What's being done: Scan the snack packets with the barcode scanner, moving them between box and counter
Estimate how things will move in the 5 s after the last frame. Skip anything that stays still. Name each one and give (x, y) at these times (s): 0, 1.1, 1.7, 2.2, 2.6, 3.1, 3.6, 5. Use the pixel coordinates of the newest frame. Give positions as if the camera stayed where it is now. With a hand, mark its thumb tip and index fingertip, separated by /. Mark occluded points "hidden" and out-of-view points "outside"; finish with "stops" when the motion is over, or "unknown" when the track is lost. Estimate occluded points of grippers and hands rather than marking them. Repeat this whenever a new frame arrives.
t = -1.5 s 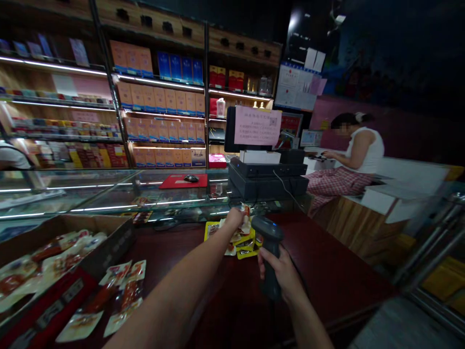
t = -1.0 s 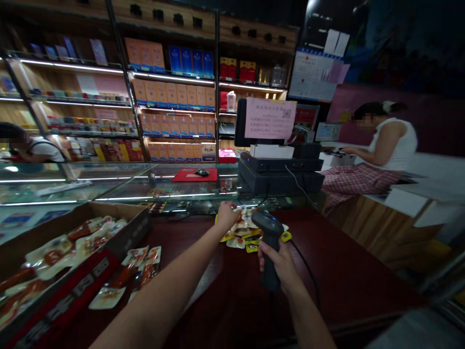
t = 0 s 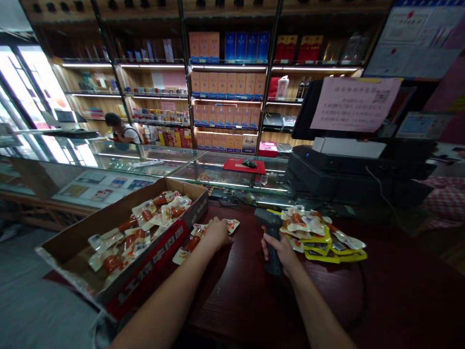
black handheld barcode scanner: (272, 236) (264, 241) (265, 241) (269, 240) (322, 242) (363, 257) (331, 247) (260, 241)
white and orange snack packet: (224, 229) (228, 223) (228, 222) (233, 218) (260, 217) (286, 216) (279, 217) (279, 217)
white and orange snack packet: (191, 244) (191, 244) (191, 244) (191, 244) (191, 244) (191, 244) (191, 244) (229, 217)
left hand: (232, 238)/(225, 225) (230, 216)/(231, 219) (228, 214)/(229, 218) (236, 220)/(234, 219) unknown
right hand: (263, 234)/(262, 228) (254, 244)/(257, 239) (254, 244)/(257, 241) (260, 240)/(261, 234) (310, 238)/(310, 238) (350, 250)/(345, 251) (317, 244)/(316, 246) (250, 246)/(252, 240)

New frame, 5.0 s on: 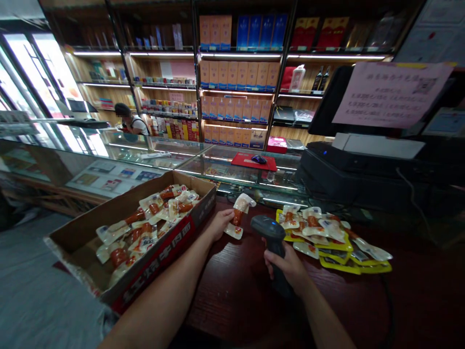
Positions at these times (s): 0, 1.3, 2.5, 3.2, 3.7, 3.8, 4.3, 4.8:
black handheld barcode scanner: (274, 245) (274, 247) (424, 281) (283, 234) (255, 225) (257, 225) (267, 225) (266, 235)
white and orange snack packet: (238, 215) (232, 220) (296, 215) hidden hidden hidden hidden hidden
white and orange snack packet: hidden hidden hidden hidden (180, 196) (182, 194) (218, 189) (225, 206)
left hand: (238, 214)/(240, 216) (232, 213)/(232, 217) (303, 214)/(294, 209) (219, 190)/(214, 189) (186, 201)/(182, 197) (183, 201)/(179, 196) (206, 180)/(204, 182) (218, 207)/(219, 207)
right hand: (264, 250)/(265, 243) (264, 250)/(267, 244) (405, 271)/(391, 267) (270, 235)/(271, 229) (243, 227)/(249, 224) (245, 228)/(250, 223) (256, 229)/(257, 227) (254, 239)/(256, 232)

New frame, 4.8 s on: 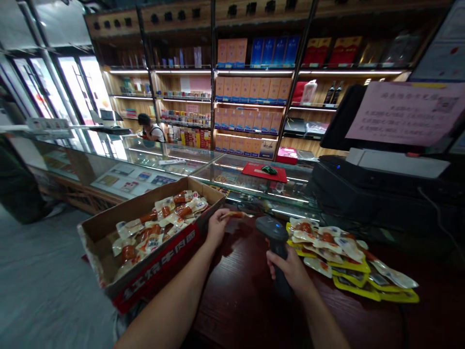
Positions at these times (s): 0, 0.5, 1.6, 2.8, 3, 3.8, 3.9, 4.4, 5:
black handheld barcode scanner: (277, 246) (276, 246) (278, 247) (306, 251) (342, 264) (364, 274) (333, 264) (276, 248) (275, 251)
open red cardboard box: (153, 238) (153, 238) (153, 238) (153, 238) (153, 238) (153, 238) (153, 238) (148, 238) (162, 240)
white and orange snack packet: (235, 214) (242, 225) (240, 215) (281, 215) (306, 215) (311, 229) hidden hidden hidden
left hand: (229, 215)/(230, 215) (246, 226)/(234, 225) (233, 207)/(231, 211) (286, 215)/(281, 214) (314, 218)/(304, 212) (307, 227)/(294, 216) (280, 224)/(271, 210) (193, 230)/(194, 231) (195, 237)/(198, 238)
right hand: (266, 249)/(267, 243) (265, 248)/(267, 241) (266, 249)/(270, 246) (293, 248)/(294, 243) (327, 258)/(326, 255) (347, 268)/(341, 261) (318, 262)/(318, 264) (262, 253)/(269, 252) (262, 254)/(269, 254)

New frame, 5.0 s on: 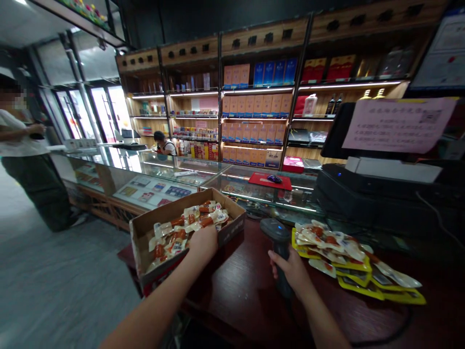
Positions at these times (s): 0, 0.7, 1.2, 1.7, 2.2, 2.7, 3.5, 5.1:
black handheld barcode scanner: (280, 247) (277, 246) (273, 244) (281, 250) (275, 252) (311, 254) (403, 286) (277, 241)
open red cardboard box: (187, 236) (199, 238) stops
white and orange snack packet: hidden (215, 209) (223, 210) (235, 219) (234, 222) (271, 221) (329, 234) hidden
left hand: (211, 236)/(213, 239) (218, 211)/(212, 212) (222, 214)/(219, 210) (234, 225)/(233, 219) (234, 226)/(234, 221) (274, 224)/(272, 219) (337, 233)/(324, 232) (218, 196)/(220, 198)
right hand: (268, 250)/(275, 251) (266, 247)/(272, 249) (263, 246)/(269, 246) (270, 256)/(272, 253) (265, 259)/(269, 255) (299, 251)/(302, 258) (384, 274)/(379, 275) (268, 245)/(272, 248)

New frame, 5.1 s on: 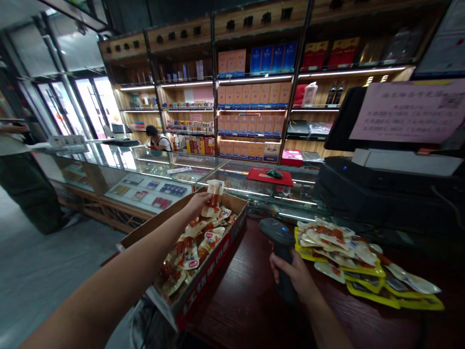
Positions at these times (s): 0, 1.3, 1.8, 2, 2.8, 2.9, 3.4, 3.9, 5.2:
black handheld barcode scanner: (281, 249) (301, 269) (309, 268) (336, 270) outside (464, 319) (343, 272) (282, 250) (288, 258)
white and orange snack packet: (213, 199) (248, 229) (251, 225) (278, 227) (356, 240) (355, 242) hidden hidden hidden
white and orange snack packet: hidden hidden hidden hidden hidden hidden hidden (207, 212) (241, 228)
left hand: (213, 196)/(216, 198) (246, 227)/(242, 231) (251, 223)/(251, 225) (281, 225)/(279, 224) (354, 231)/(344, 228) (353, 228)/(342, 224) (252, 199)/(249, 199) (210, 219)/(209, 213) (243, 231)/(246, 227)
right hand: (271, 255)/(275, 258) (290, 278)/(290, 270) (297, 272)/(300, 271) (323, 267)/(324, 272) (453, 310)/(437, 304) (439, 305)/(426, 300) (330, 270)/(328, 271) (271, 253)/(276, 253) (277, 266)/(280, 263)

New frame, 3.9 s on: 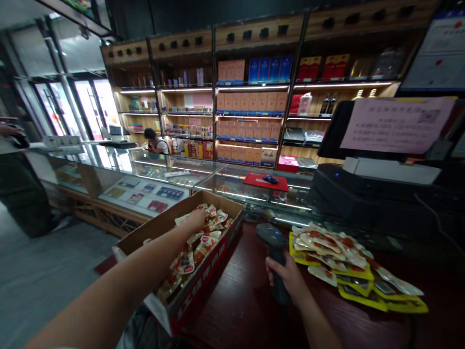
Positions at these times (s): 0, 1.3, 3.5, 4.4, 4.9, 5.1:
black handheld barcode scanner: (276, 253) (281, 261) (460, 332) (280, 264) (288, 266) (298, 265)
white and orange snack packet: (203, 215) (237, 231) (362, 251) hidden hidden hidden
white and orange snack packet: hidden hidden hidden (184, 226) (213, 216) (228, 211)
left hand: (206, 223)/(206, 216) (239, 234)/(242, 230) (397, 290)/(402, 273) (195, 231)/(186, 233) unknown
right hand: (265, 255)/(271, 256) (271, 268)/(274, 265) (431, 320)/(426, 326) (269, 269)/(274, 269) (277, 267)/(280, 267) (286, 265)/(289, 267)

